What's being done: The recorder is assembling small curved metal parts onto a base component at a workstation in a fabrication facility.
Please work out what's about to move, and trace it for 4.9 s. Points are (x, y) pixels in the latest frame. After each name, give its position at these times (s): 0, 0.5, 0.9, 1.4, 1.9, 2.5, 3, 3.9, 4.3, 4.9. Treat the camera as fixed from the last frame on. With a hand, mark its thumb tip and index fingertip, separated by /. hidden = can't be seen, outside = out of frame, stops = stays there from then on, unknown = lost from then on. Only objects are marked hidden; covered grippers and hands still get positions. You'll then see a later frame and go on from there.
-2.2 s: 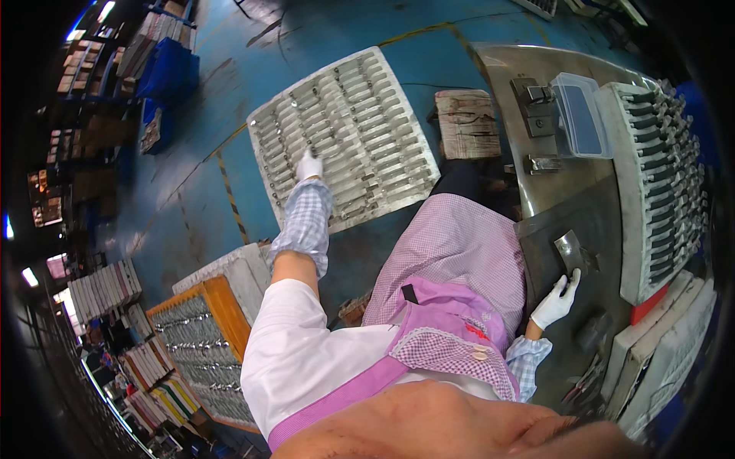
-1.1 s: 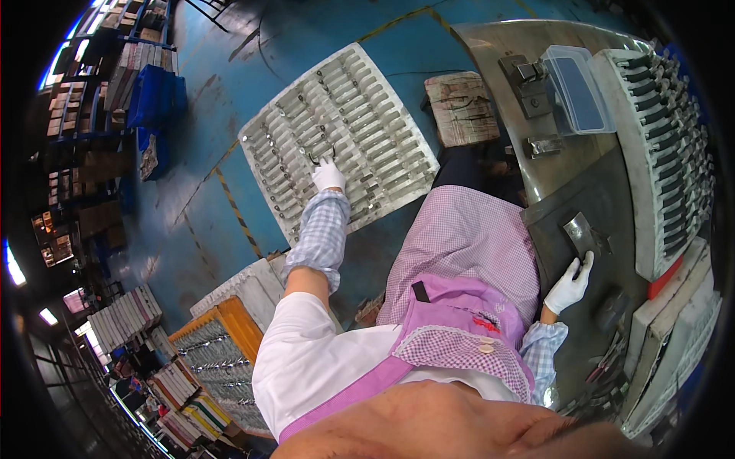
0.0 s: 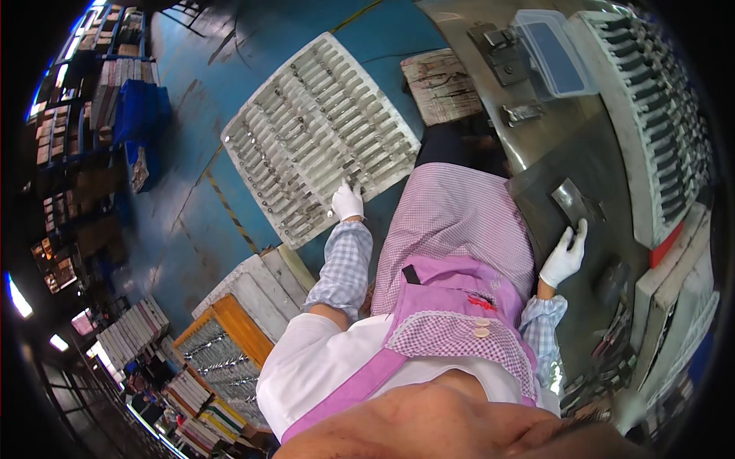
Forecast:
curved metal handle: (350, 187) (450, 193) (586, 208) (579, 208) (570, 198) (300, 164) hidden hidden hidden hidden
curved metal handle: hidden hidden hidden hidden hidden hidden (358, 188) (572, 203) stops
left hand: (360, 184)/(343, 180) (415, 193)/(419, 185) (535, 188)/(534, 181) (550, 190)/(537, 184) (555, 202)/(539, 190) (305, 162)/(294, 158) (356, 188)/(360, 183) (551, 194)/(538, 188) (548, 192)/(530, 190) (555, 199)/(539, 194)
right hand: (571, 229)/(583, 220) (547, 237)/(558, 222) (581, 221)/(582, 214) (581, 228)/(587, 223) (571, 223)/(580, 218) (554, 219)/(556, 209) (552, 223)/(554, 214) (581, 229)/(586, 222) stops

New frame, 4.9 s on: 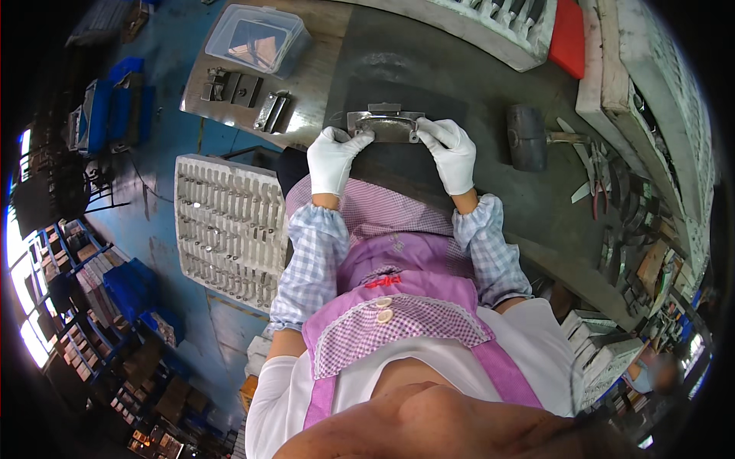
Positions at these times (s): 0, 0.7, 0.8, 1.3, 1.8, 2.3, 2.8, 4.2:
black rubber mallet: (532, 138) (532, 138) (532, 138) (516, 131) (442, 164) (519, 158) stops
curved metal handle: (388, 120) (390, 110) (380, 183) (380, 170) (396, 158) (376, 163) (391, 134) (387, 117)
left hand: (369, 133)/(351, 145) (368, 128)/(362, 139) (349, 151)/(373, 164) (369, 181)/(370, 177) (388, 170)/(386, 164) (349, 145)/(366, 154) (358, 139)/(362, 136) (364, 134)/(347, 139)
right hand: (420, 133)/(421, 122) (410, 131)/(419, 117) (428, 162)/(418, 157) (530, 148)/(536, 138) (483, 195)/(481, 172) (401, 172)/(394, 155) (412, 157)/(413, 150) (419, 130)/(421, 119)

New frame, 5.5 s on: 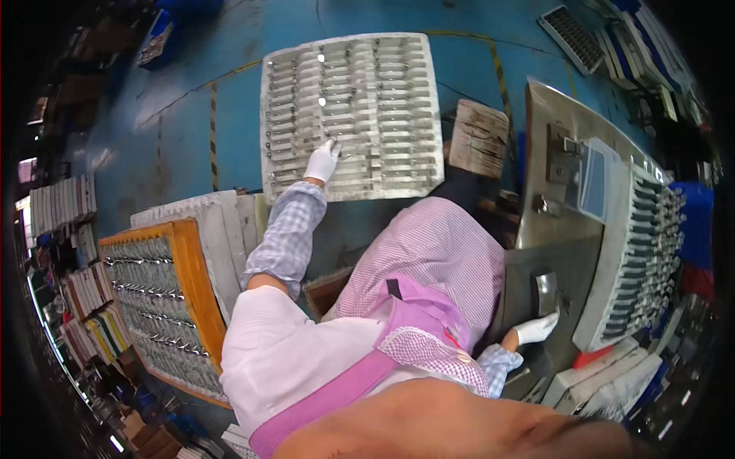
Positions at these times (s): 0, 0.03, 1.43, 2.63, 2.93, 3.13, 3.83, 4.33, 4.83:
curved metal handle: hidden hidden hidden (545, 193) (573, 246) (535, 270) (536, 279) (537, 276) (400, 186)
curved metal handle: hidden hidden hidden (549, 192) (564, 246) stops
left hand: (339, 146)/(334, 142) (334, 144)/(328, 140) (275, 66)/(267, 70) (526, 177)/(536, 176) (571, 241)/(573, 233) (535, 252)/(531, 250) (524, 267)/(522, 259) (524, 264)/(516, 253) (402, 194)/(396, 195)
right hand: (555, 315)/(557, 311) (553, 311)/(555, 308) (545, 321)/(545, 321) (547, 297)/(543, 293) (541, 306)/(541, 300) (528, 312)/(539, 307) (536, 299)/(545, 297) (534, 298)/(542, 295) (517, 290)/(523, 283)

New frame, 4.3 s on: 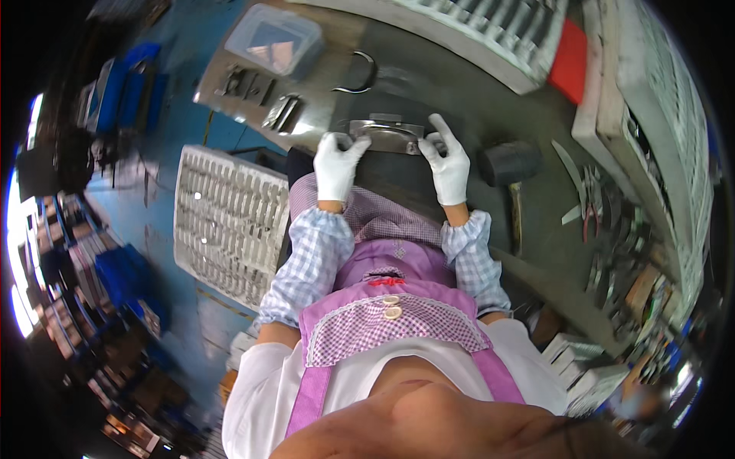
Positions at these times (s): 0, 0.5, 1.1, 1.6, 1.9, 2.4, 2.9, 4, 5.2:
curved metal handle: (390, 130) (272, 216) hidden hidden hidden hidden hidden hidden hidden
curved metal handle: (369, 76) (369, 76) (369, 76) (369, 76) (347, 96) (394, 130) (398, 133) (282, 226) hidden
left hand: (368, 142)/(350, 147) (275, 220)/(279, 222) (252, 260)/(249, 257) (299, 146)/(298, 131) (329, 107)/(329, 99) (355, 142)/(352, 134) (376, 144)/(356, 151) (275, 227)/(274, 225) (200, 250)/(196, 253)
right hand: (414, 147)/(420, 132) (397, 161)/(392, 150) (392, 164)/(381, 157) (428, 164)/(424, 154) (425, 171)/(423, 160) (406, 145)/(409, 139) (423, 148)/(425, 138) (377, 173)/(368, 163) (375, 155)/(376, 145)

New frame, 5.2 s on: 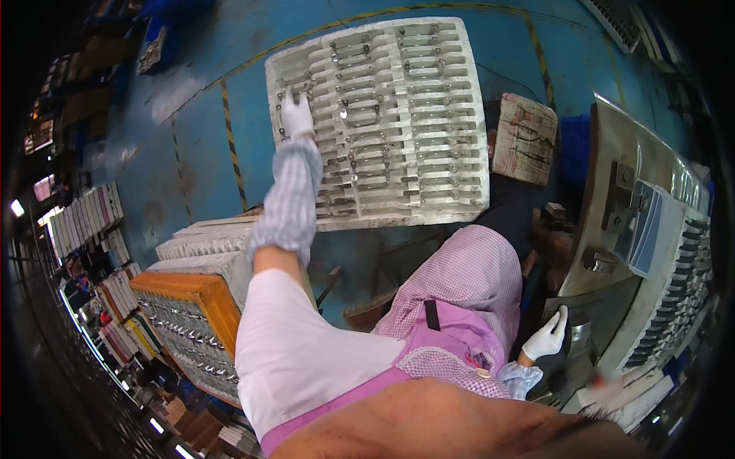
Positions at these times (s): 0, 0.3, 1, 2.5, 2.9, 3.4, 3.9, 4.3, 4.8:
curved metal handle: hidden (296, 69) (561, 318) (450, 207) (396, 174) hidden hidden hidden hidden
curved metal handle: hidden hidden hidden hidden hidden hidden hidden (289, 83) (617, 288)
left hand: (309, 95)/(298, 88) (292, 69)/(287, 70) (536, 301)/(538, 297) (452, 217)/(450, 211) (393, 173)/(389, 164) (314, 74)/(300, 82) (306, 76)/(298, 86) (277, 75)/(281, 77) (626, 293)/(625, 274)
right hand: (559, 314)/(565, 309) (557, 307)/(563, 301) (556, 340)/(554, 333) (556, 328)/(563, 323) (561, 328)/(565, 323) (560, 331)/(564, 328) (559, 334)/(563, 331) (560, 333)/(564, 330) (624, 336)/(620, 318)

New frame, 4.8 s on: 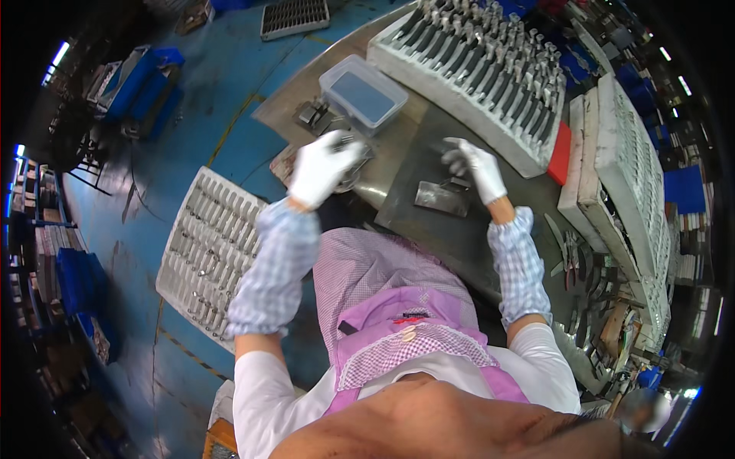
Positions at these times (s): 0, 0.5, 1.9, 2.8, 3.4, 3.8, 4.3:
black rubber mallet: (521, 234) (521, 234) (521, 234) (521, 234) (560, 213) (527, 257) (540, 232)
curved metal handle: (356, 164) (476, 164) (490, 165) stops
curved metal handle: (356, 161) (440, 158) (440, 152) stops
curved metal handle: (357, 154) (434, 144) (443, 196) (437, 243) (438, 221) (438, 222) (443, 194)
left hand: (356, 146)/(354, 140) (428, 143)/(432, 137) (423, 201)/(409, 203) (423, 214)/(430, 221) (425, 229)/(428, 224) (419, 235)/(427, 229) (423, 198)/(412, 198)
right hand: (461, 143)/(448, 145) (479, 170)/(481, 164) (463, 209)/(466, 200) (461, 234)/(461, 224) (541, 242)/(538, 233) (536, 274)/(538, 262) (457, 209)/(455, 202)

